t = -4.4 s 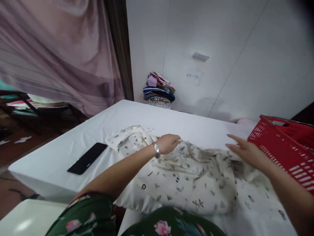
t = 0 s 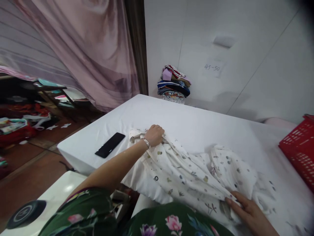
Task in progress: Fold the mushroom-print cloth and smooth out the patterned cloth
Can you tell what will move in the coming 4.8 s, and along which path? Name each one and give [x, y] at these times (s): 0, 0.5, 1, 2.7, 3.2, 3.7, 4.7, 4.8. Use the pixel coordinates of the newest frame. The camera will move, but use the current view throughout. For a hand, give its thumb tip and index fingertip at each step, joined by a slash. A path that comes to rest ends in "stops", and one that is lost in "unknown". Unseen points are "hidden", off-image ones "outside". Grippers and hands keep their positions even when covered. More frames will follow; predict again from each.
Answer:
white patterned cloth: [201, 180] [200, 179] [199, 180] [197, 176] [194, 163] [193, 155] [197, 159] [197, 160]
left hand: [161, 136]/[163, 134] [153, 135]/[157, 132] [190, 152]/[196, 149] [189, 129]/[186, 130] unknown

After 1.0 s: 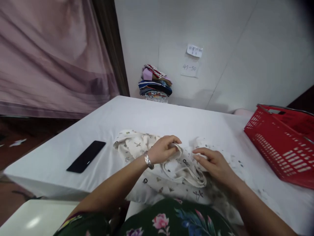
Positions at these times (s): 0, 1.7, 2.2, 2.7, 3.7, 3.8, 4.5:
white patterned cloth: [185, 173] [184, 170] [181, 158] [180, 151] [183, 154] stops
left hand: [176, 149]/[180, 145] [173, 127]/[170, 128] unknown
right hand: [197, 157]/[193, 154] [207, 139]/[204, 138] unknown

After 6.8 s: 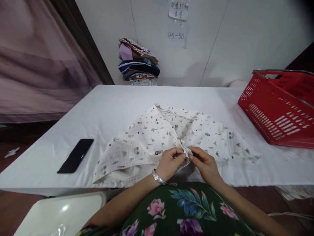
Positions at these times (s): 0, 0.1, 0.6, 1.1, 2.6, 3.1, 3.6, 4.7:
white patterned cloth: [172, 139] [172, 139] [176, 142] [180, 141] [190, 97] [189, 107] [190, 64] [171, 127]
left hand: [186, 155]/[185, 157] [186, 156]/[185, 158] [177, 130]/[174, 135] [171, 112]/[173, 113] [70, 60]/[79, 65] unknown

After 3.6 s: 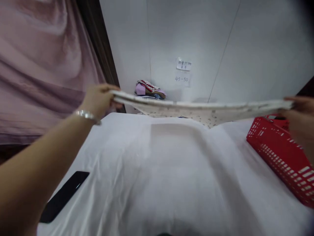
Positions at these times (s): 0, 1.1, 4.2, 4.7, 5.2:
white patterned cloth: [196, 111] [177, 166] [175, 162] stops
left hand: [115, 99]/[121, 93] [97, 198]/[104, 192] unknown
right hand: [269, 120]/[273, 112] [254, 227]/[247, 223] [214, 135]/[214, 132] [213, 136]/[214, 137] [215, 135]/[214, 135]

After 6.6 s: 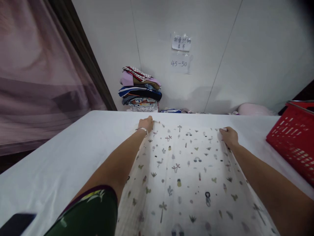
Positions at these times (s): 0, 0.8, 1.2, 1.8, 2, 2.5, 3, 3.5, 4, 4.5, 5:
white patterned cloth: [180, 176] [180, 174] [179, 174] [179, 173] [179, 172] [178, 174] [178, 173] [174, 179] [172, 182] [169, 184] [162, 194]
left hand: [153, 123]/[151, 123] [165, 130]/[162, 127] [167, 128]/[165, 127] [169, 128]/[168, 129] [168, 125]/[167, 126] [157, 131]/[154, 125] [145, 135]/[140, 129] [139, 145]/[135, 136] [121, 190]/[123, 174] outside/[107, 228] outside
right hand: [220, 131]/[221, 131] [203, 132]/[202, 128] [196, 132]/[194, 130] [195, 132]/[195, 133] [196, 128]/[196, 129] [192, 134]/[192, 129] [201, 141]/[203, 135] [215, 154]/[218, 146] [246, 185]/[244, 174] outside outside

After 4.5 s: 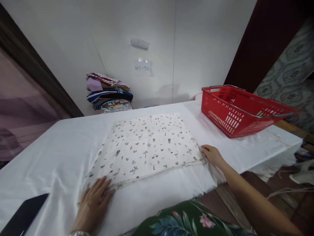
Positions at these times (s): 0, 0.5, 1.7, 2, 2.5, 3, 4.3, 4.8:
left hand: [110, 191]/[111, 181] [183, 167]/[185, 166] [198, 154]/[199, 159] [199, 156]/[198, 159] [202, 158]/[200, 157] [200, 155]/[200, 155] [200, 152]/[199, 153] [200, 151]/[199, 152]
right hand: [202, 150]/[200, 149] [207, 160]/[204, 160] [201, 155]/[200, 160] [203, 155]/[204, 160] [203, 153]/[204, 159] [205, 160]/[208, 165] [205, 159]/[206, 162] [204, 162]/[205, 163]

